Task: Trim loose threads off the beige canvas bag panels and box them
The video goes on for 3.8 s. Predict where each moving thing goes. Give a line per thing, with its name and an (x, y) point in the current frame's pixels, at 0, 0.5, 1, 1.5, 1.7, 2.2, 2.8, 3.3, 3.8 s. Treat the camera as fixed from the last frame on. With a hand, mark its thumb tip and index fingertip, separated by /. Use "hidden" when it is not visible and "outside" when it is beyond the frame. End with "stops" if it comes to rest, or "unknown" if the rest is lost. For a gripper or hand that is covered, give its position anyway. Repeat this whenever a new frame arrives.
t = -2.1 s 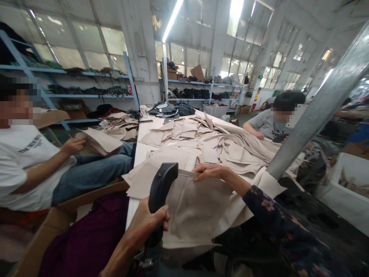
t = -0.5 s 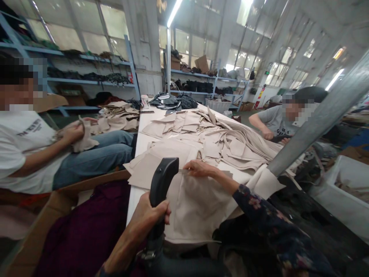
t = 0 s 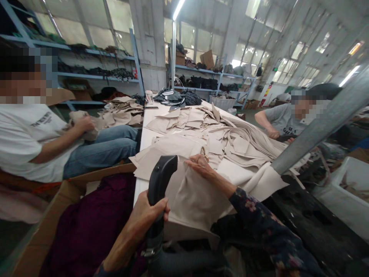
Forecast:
black handheld thread trimmer with hose: (157, 189) (148, 193) (164, 173) (168, 169) (163, 171) (172, 176) (162, 174) (151, 185) (140, 192)
beige canvas bag panel: (183, 165) (177, 156) (180, 163) (180, 163) (176, 166) (174, 178) (173, 183) (169, 189) (183, 102)
left hand: (171, 197)/(168, 207) (163, 200)/(160, 213) (175, 177)/(173, 190) (178, 175)/(176, 186) (175, 177)/(174, 190) (182, 184)/(181, 195) (176, 179)/(175, 190) (165, 190)/(164, 202) (158, 198)/(157, 211)

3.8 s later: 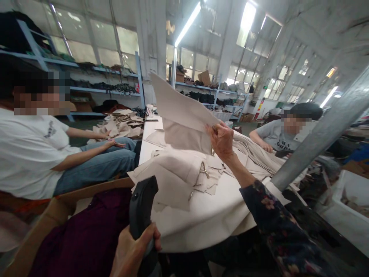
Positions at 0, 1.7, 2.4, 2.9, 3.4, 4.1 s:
black handheld thread trimmer with hose: (140, 214) (175, 184) (195, 170) (181, 174) (180, 178) (193, 176)
beige canvas bag panel: (186, 122) hidden (171, 174) (171, 177) stops
left hand: (160, 221)/(157, 235) (187, 192)/(184, 204) (202, 175)/(200, 183) (191, 180)/(188, 190) (190, 184)/(188, 194) (201, 182)/(199, 189)

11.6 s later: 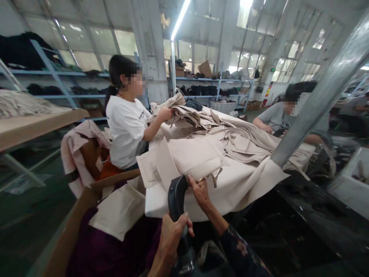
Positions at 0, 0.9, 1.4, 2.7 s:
black handheld thread trimmer with hose: (176, 204) (197, 186) (207, 182) (203, 196)
beige canvas bag panel: (187, 162) (185, 168) (188, 170) (183, 172)
left hand: (189, 211)/(190, 224) (210, 195)/(208, 207) (218, 190)/(216, 199) (213, 206)/(212, 219)
right hand: (189, 174)/(185, 174) (222, 174)/(226, 174) (221, 176)/(219, 175) (214, 176)/(209, 172)

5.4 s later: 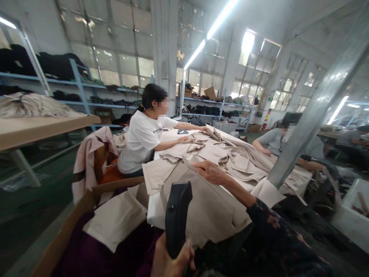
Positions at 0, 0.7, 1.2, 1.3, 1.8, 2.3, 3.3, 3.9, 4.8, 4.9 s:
black handheld thread trimmer with hose: (176, 222) (176, 204) (183, 212) (178, 208) (153, 215) (147, 223) (150, 215) (162, 224) (164, 222) (166, 220)
beige canvas bag panel: (206, 204) (208, 217) (212, 220) (211, 218) (234, 146) (191, 178) (191, 185) (189, 188) (192, 190) (192, 191)
left hand: (193, 237)/(190, 251) (190, 212)/(189, 224) (196, 222)/(193, 231) (191, 216)/(189, 227) (171, 225)/(171, 239) (164, 230)/(164, 242) (166, 219)/(167, 231) (175, 229)/(175, 243) (177, 219)/(178, 231) (179, 220)/(181, 232)
right hand: (196, 169)/(195, 178) (200, 185)/(191, 188) (201, 185)/(193, 186) (203, 184)/(195, 186) (220, 122)/(214, 121) (183, 202)/(176, 201) (177, 211)/(172, 206) (175, 203)/(173, 202) (180, 195)/(175, 196) (180, 194)/(175, 196)

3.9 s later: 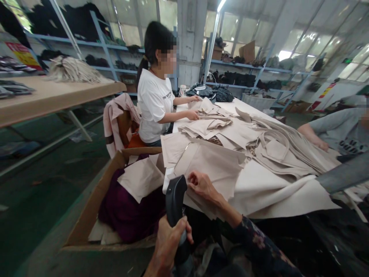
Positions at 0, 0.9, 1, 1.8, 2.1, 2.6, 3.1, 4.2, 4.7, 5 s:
black handheld thread trimmer with hose: (175, 205) (177, 205) (179, 204) (186, 192) (171, 180) (191, 165) (192, 165) (186, 178) (184, 179) (180, 179)
beige canvas bag panel: (208, 171) (210, 173) (210, 174) (212, 173) (210, 173) (219, 173) (214, 179) (218, 197) (220, 204) (217, 195)
left hand: (189, 214)/(188, 226) (191, 205)/(191, 217) (193, 207)/(194, 219) (196, 195)/(197, 201) (185, 183)/(184, 190) (201, 171)/(200, 180) (201, 170)/(199, 179) (198, 186)/(194, 194) (195, 190)/(190, 195) (192, 194)/(187, 202)
right hand: (191, 183)/(188, 181) (197, 176)/(191, 176) (197, 175)/(191, 176) (197, 176)/(191, 176) (196, 175)/(190, 176) (212, 149)/(209, 143) (205, 153)/(201, 154) (211, 163)/(208, 164) (211, 173)/(205, 173) (214, 166)/(208, 165)

